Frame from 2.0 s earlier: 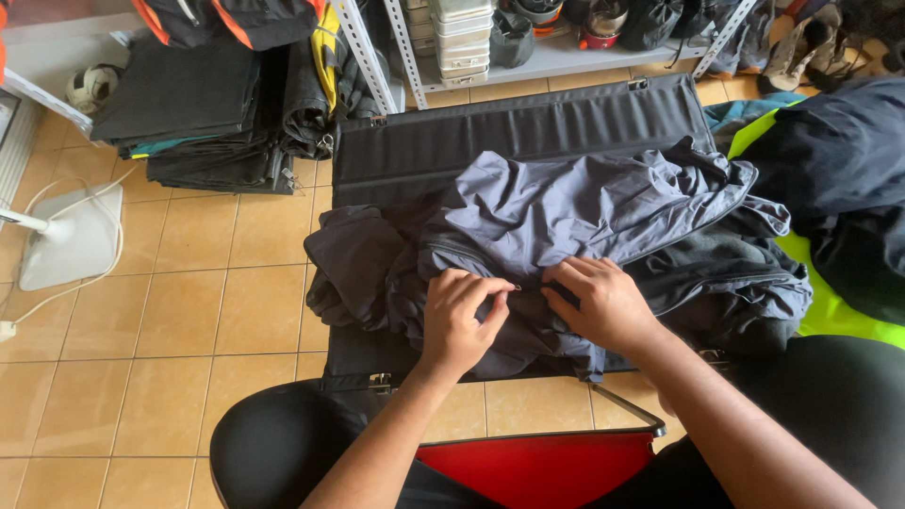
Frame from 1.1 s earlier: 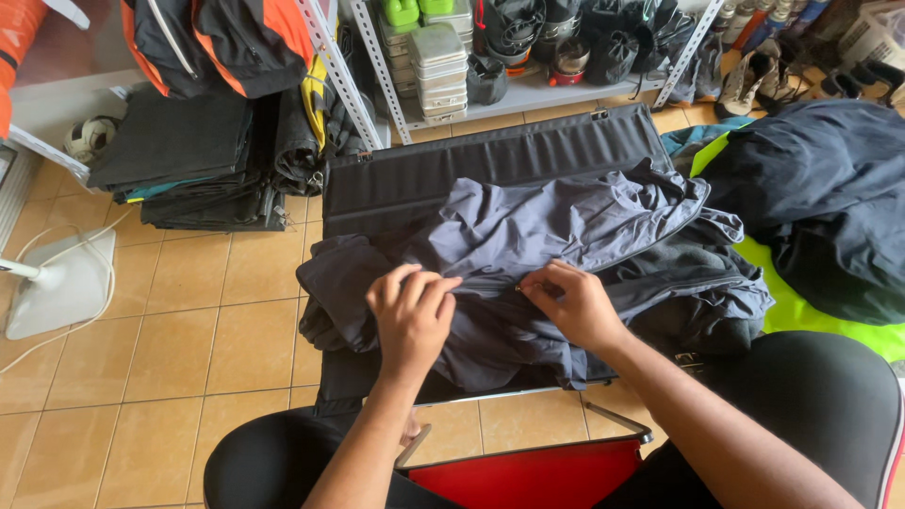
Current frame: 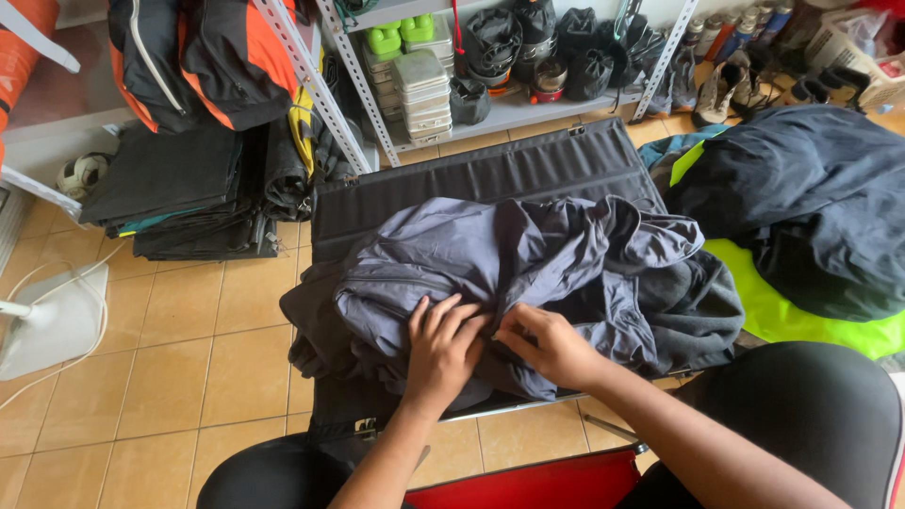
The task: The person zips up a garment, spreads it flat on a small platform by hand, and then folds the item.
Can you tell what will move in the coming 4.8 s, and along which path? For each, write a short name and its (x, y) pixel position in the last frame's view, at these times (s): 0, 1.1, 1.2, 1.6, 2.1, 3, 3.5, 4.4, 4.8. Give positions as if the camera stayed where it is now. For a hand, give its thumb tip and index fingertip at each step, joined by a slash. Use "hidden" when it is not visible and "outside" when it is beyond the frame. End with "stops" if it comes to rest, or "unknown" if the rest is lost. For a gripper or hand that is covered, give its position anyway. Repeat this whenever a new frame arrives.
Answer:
gray-purple hooded jacket: (488, 283) (480, 284) (480, 284) (474, 285) (473, 287) stops
left hand: (480, 336)/(489, 316) (495, 341)/(489, 321) (480, 333)/(482, 322) (455, 323)/(465, 313) (515, 358)/(512, 325) (501, 346)/(498, 351) (510, 342)/(505, 336) (525, 338)/(515, 334) (520, 326)/(509, 330)
right hand: (500, 337)/(501, 331) (504, 320)/(515, 323) (511, 316)/(525, 319) (531, 299)/(537, 316) (526, 301)/(530, 323) (521, 323)/(531, 324) (516, 324)/(526, 322) (518, 321)/(525, 320) (518, 321)/(527, 327)

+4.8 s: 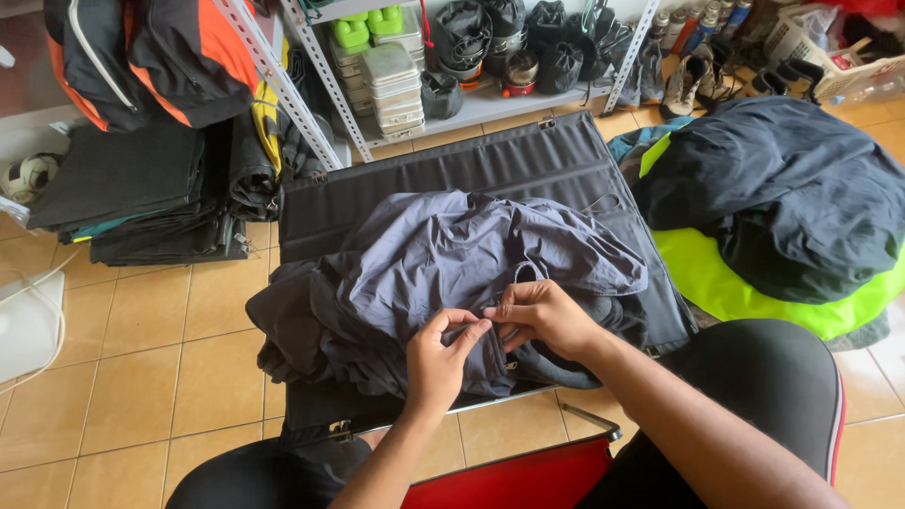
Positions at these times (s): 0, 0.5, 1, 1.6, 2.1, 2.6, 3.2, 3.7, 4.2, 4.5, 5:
gray-purple hooded jacket: (445, 286) (443, 284) (449, 289) (476, 309) (447, 314) (458, 319) (443, 318) (447, 301) (442, 298) (448, 292) (481, 307)
left hand: (489, 318)/(479, 323) (489, 315)/(476, 323) (513, 339)/(505, 322) (379, 348)/(381, 268) (302, 365)/(321, 351) (286, 366)/(309, 349) (291, 359)/(305, 329) (259, 347)/(280, 320) (301, 349)/(270, 306) (260, 344)/(247, 300) (316, 353)/(310, 324)
right hand: (488, 313)/(497, 319) (488, 313)/(491, 322) (521, 328)/(521, 314) (616, 359)/(633, 353) (608, 270)/(597, 258) (633, 149)/(632, 133) (593, 321)/(565, 276) (619, 215)/(623, 190) (592, 278)/(582, 260) (668, 223)/(664, 215) (628, 362)/(601, 332)

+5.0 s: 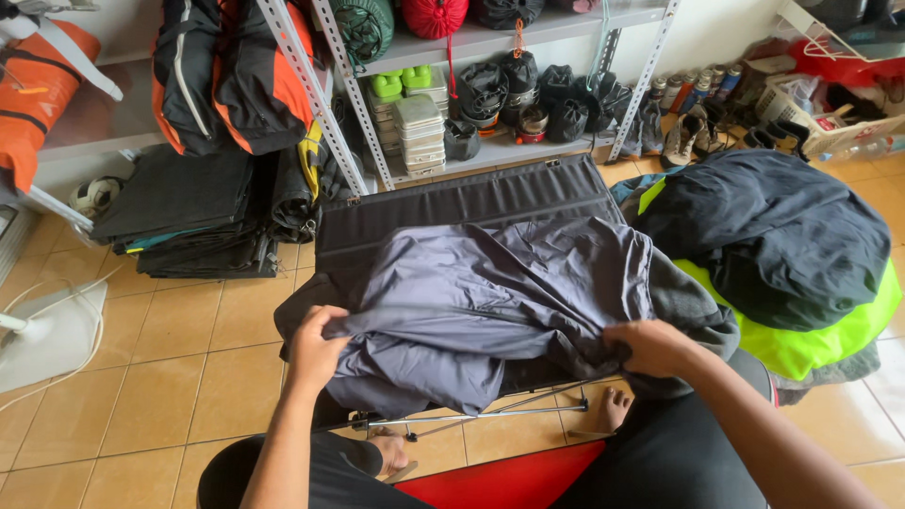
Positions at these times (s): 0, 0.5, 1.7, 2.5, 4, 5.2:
gray-purple hooded jacket: (495, 308) (485, 305) (486, 269) (498, 286) (465, 269) (493, 312)
left hand: (351, 340)/(349, 314) (393, 338)/(396, 332) (357, 380)/(325, 314) (366, 381)/(345, 329) (371, 338)/(379, 308) (376, 351)/(375, 352)
right hand: (625, 365)/(602, 340) (557, 302)/(563, 294) (532, 299)/(537, 262) (563, 341)/(551, 303) (523, 209)/(516, 158) (621, 248)/(613, 229)

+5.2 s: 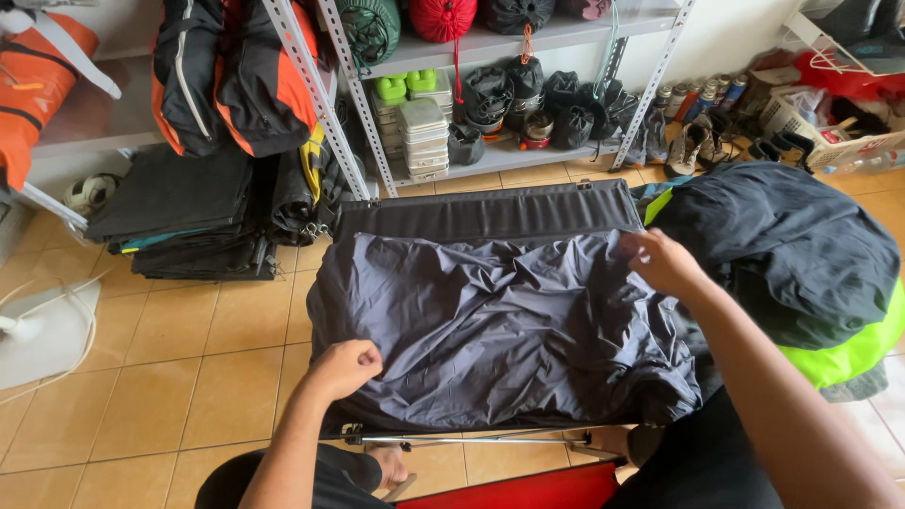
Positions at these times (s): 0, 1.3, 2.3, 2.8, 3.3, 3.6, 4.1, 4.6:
gray-purple hooded jacket: (502, 328) (500, 253) (510, 275) (509, 291) (494, 316) (494, 325) (490, 313) (497, 314)
left hand: (382, 368)/(381, 368) (410, 355)/(406, 329) (338, 358)/(344, 333) (346, 386)/(366, 378) (372, 446)/(377, 440) (374, 449)/(377, 440) (362, 427)/(358, 426) (425, 380)/(418, 352)
right hand: (633, 265)/(625, 245) (601, 324)/(594, 277) (684, 337)/(685, 335) (686, 377)/(678, 390) (651, 415)/(639, 377) (642, 422)/(633, 397) (582, 316)/(585, 281) (574, 367)/(562, 340)

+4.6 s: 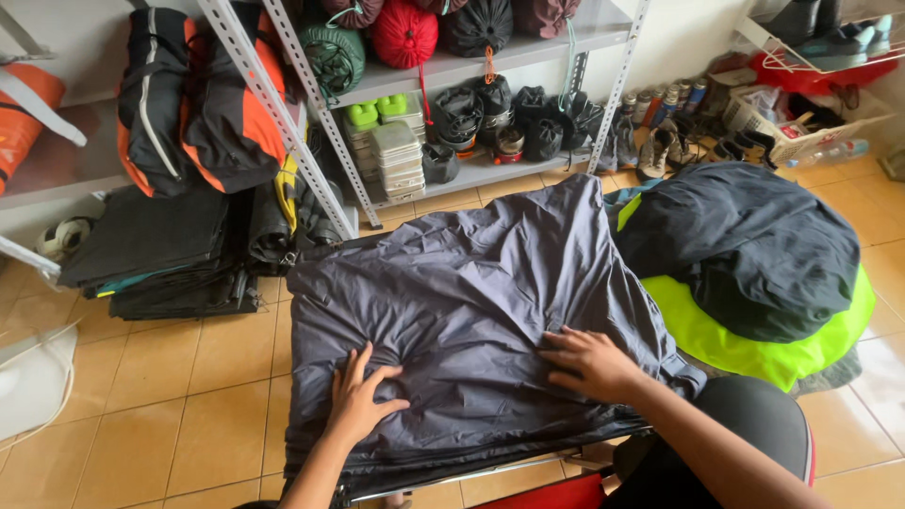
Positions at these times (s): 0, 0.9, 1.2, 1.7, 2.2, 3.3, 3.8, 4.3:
gray-purple hooded jacket: (474, 332) (464, 339) (450, 343) (470, 342) (487, 326) (509, 313) (525, 309) (536, 293)
left hand: (407, 405)/(399, 376) (293, 380)/(291, 393) (250, 400)/(224, 389) (485, 348)/(483, 329) (548, 215)/(556, 204) (549, 251)/(553, 243) (544, 191)/(548, 184) (533, 149)/(538, 150)
right hand: (552, 380)/(539, 353) (603, 300)/(609, 303) (539, 323)/(551, 329) (621, 356)/(621, 360) (627, 339)/(643, 301) (583, 383)/(610, 368) (625, 439)/(627, 412) (670, 426)/(677, 420)

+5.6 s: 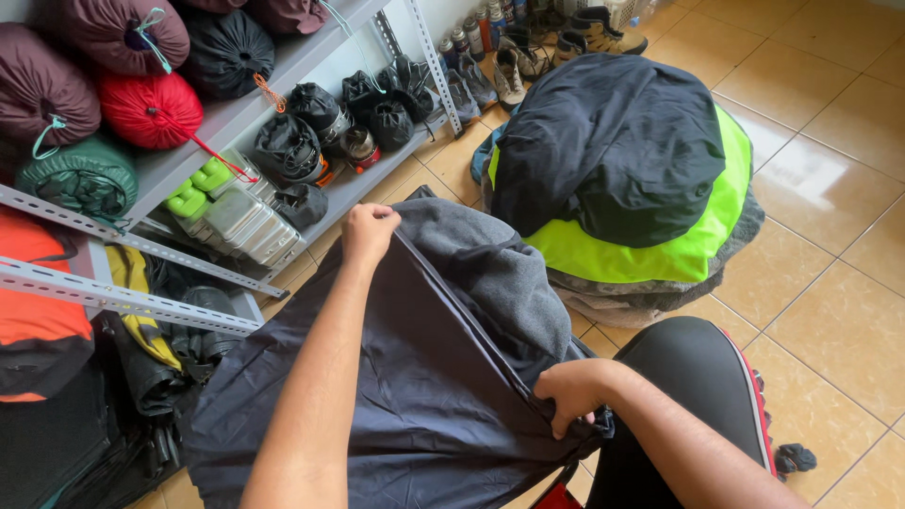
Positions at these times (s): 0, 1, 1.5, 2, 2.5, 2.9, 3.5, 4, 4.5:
gray-purple hooded jacket: (403, 368) (389, 412) (378, 406) (378, 433) (390, 420) (390, 416) (397, 408) stops
left hand: (395, 217)/(394, 215) (427, 367)/(411, 367) (420, 376)/(419, 374) (420, 320)/(374, 317) (408, 315)/(385, 316) (416, 327)/(385, 303) (412, 311)/(385, 298) (389, 287)/(406, 281) (377, 286)/(389, 287)
right hand: (560, 438)/(560, 413) (496, 337)/(507, 330) (536, 257)/(547, 239) (457, 388)/(433, 351) (459, 364)/(462, 339) (494, 340)/(489, 325) (475, 352)/(477, 345) (496, 335)/(499, 326) (454, 352)/(438, 324)

